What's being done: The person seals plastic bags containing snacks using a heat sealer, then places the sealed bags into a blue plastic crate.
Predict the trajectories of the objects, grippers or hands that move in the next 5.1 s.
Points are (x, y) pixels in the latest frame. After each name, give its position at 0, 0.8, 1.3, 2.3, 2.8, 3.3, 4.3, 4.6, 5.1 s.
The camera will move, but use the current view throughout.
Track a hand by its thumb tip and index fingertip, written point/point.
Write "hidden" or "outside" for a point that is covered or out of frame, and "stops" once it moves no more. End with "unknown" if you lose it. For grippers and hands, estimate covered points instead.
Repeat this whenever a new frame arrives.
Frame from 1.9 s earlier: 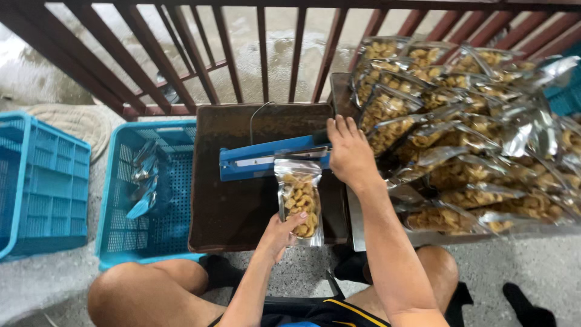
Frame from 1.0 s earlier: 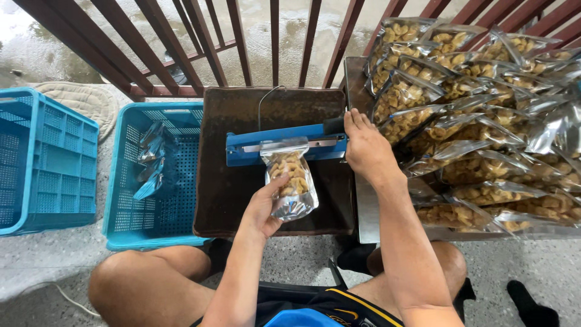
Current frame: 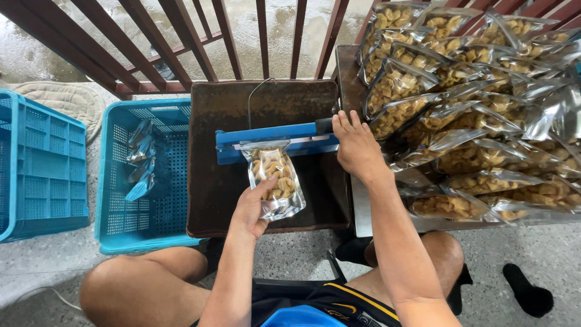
clear and silver snack pouch: (274, 180) (272, 181) (274, 180) (274, 178) (273, 178) (274, 179) (294, 192) (299, 186) (282, 179)
left hand: (273, 178)/(281, 175) (273, 182)/(279, 175) (273, 180)/(279, 175) (272, 180)/(277, 176) (272, 179)/(277, 175) (272, 180)/(278, 176) (304, 212)/(296, 189) (297, 205)/(268, 175) (289, 193)/(257, 168)
right hand: (345, 142)/(337, 116) (350, 141)/(336, 115) (352, 143)/(336, 114) (350, 143)/(337, 113) (350, 145)/(336, 114) (349, 146)/(336, 115) (291, 183)/(301, 158) (301, 177)/(296, 165) (340, 150)/(341, 136)

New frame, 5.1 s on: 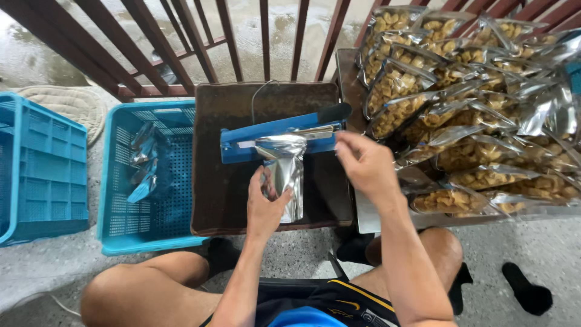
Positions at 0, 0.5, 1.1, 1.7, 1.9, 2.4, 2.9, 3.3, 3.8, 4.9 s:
clear and silver snack pouch: (284, 178) (278, 176) (279, 177) (279, 176) (279, 176) (279, 175) (280, 176) (295, 184) (304, 205) (293, 209)
left hand: (291, 191)/(260, 167) (287, 189)/(257, 168) (289, 188)/(257, 167) (289, 189)/(257, 167) (289, 187)/(255, 166) (288, 186)/(255, 166) (289, 188)/(257, 169) (297, 199)/(275, 176) (274, 196)/(313, 190) (268, 202)/(298, 189)
right hand: (341, 149)/(342, 136) (351, 146)/(346, 116) (352, 151)/(344, 118) (352, 152)/(344, 118) (353, 151)/(344, 118) (354, 151)/(344, 117) (353, 153)/(343, 117) (357, 145)/(353, 108) (329, 156)/(321, 136) (316, 169)/(299, 152)

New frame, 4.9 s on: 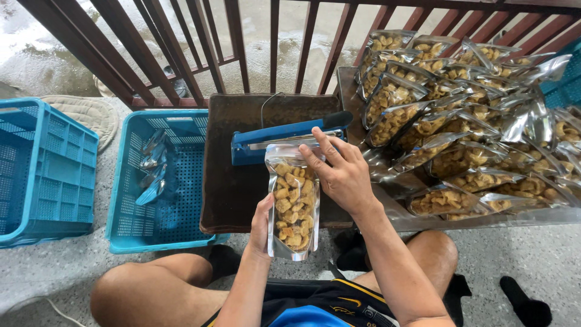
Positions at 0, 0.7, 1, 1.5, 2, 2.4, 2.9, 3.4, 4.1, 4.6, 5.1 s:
clear and silver snack pouch: (294, 202) (292, 210) (252, 200) (165, 185) (160, 212) (161, 216) (151, 211) (145, 211) stops
clear and silver snack pouch: (423, 153) (423, 153) (423, 153) (423, 153) (423, 153) (423, 153) (423, 153) (423, 153) (423, 153) (398, 174) (308, 186)
left hand: (271, 195)/(298, 184) (277, 200)/(303, 200) (233, 196)/(246, 193) (133, 180)/(140, 181) (140, 211)/(147, 212) (118, 208)/(123, 206) (112, 203)/(124, 207) (61, 176)/(58, 175) (308, 138)/(307, 131) (381, 204)/(367, 153) (308, 192)/(307, 186)
right hand: (315, 165)/(301, 147) (308, 167)/(306, 143) (267, 170)/(262, 167) (171, 179)/(186, 176) (163, 206)/(173, 207) (162, 213)/(161, 217) (144, 209)/(150, 219) (112, 191)/(116, 187) (428, 157)/(420, 133) (424, 150)/(406, 142) (354, 131)/(346, 104)

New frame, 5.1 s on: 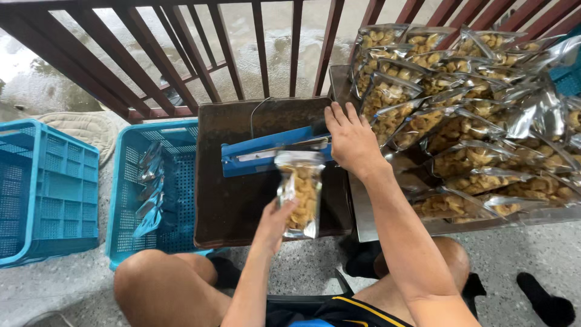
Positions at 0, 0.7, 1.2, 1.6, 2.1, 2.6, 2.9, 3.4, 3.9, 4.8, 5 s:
clear and silver snack pouch: (299, 193) (272, 186) (268, 188) (266, 188) (267, 187) (266, 188) (266, 187) (266, 188) (271, 189) (280, 193) (285, 197)
left hand: (297, 200)/(298, 194) (267, 183)/(275, 180) (261, 184)/(270, 182) stops
right hand: (340, 135)/(329, 108) (339, 147)/(330, 119) (341, 154)/(330, 124) (337, 153)/(328, 124) (341, 154)/(326, 124) (339, 156)/(325, 125) (339, 156)/(325, 124) (339, 156)/(325, 124) (339, 157)/(326, 124) (300, 178)/(306, 166) (280, 182)/(288, 171)

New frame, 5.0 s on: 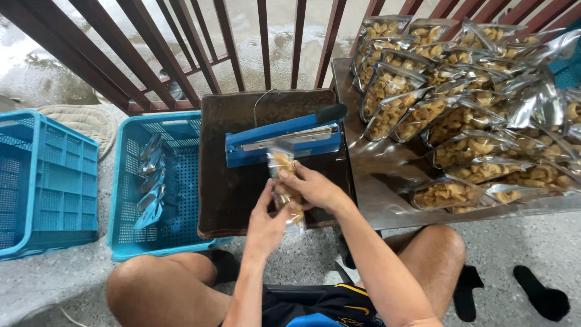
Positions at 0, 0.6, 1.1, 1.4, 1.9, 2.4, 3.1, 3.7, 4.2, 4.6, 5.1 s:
clear and silver snack pouch: (287, 189) (276, 177) (281, 175) (269, 175) (268, 176) (268, 175) (267, 175) (267, 175) (270, 176) (289, 184) (295, 200)
left hand: (293, 204)/(278, 184) (290, 195)/(252, 171) (296, 193)/(255, 169) (284, 190)/(245, 169) (286, 190)/(246, 171) (285, 190)/(245, 171) (286, 190)/(246, 170) (287, 190)/(245, 169) (287, 191)/(249, 170) (261, 202)/(304, 185) (277, 216)/(311, 188)
right hand: (282, 174)/(289, 163) (305, 170)/(314, 158) (338, 140)/(341, 108) (334, 142)/(336, 110) (335, 143)/(334, 113) (336, 145)/(332, 114) (336, 147)/(331, 114) (338, 147)/(332, 114) (341, 147)/(334, 115) (327, 141)/(324, 111) (323, 154)/(312, 128)

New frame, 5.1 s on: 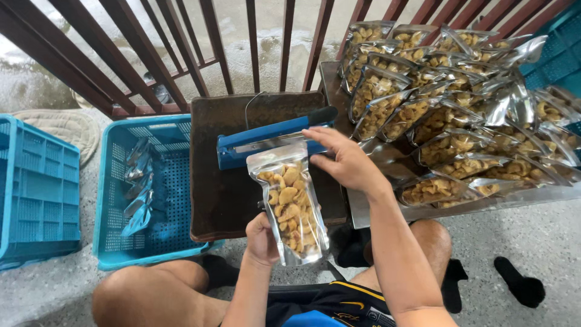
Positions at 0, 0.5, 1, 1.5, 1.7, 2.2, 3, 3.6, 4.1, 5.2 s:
clear and silver snack pouch: (290, 203) (284, 205) (286, 205) (259, 192) (221, 172) (155, 192) (159, 230) (138, 235) (131, 226) (131, 226)
left hand: (272, 219)/(305, 191) (257, 212)/(299, 185) (260, 213)/(301, 190) (217, 189)/(246, 185) (191, 203)/(204, 190) (149, 201)/(154, 190) (92, 234)/(101, 229) (72, 235)/(83, 230) (60, 231)/(68, 230) (284, 152)/(283, 150)
right hand: (315, 157)/(304, 132) (303, 157)/(296, 135) (299, 160)/(291, 147) (283, 163)/(280, 167) (242, 158)/(240, 157) (161, 196)/(168, 182) (161, 234)/(176, 214) (132, 259)/(148, 243) (111, 245)/(115, 242) (420, 184)/(431, 165)

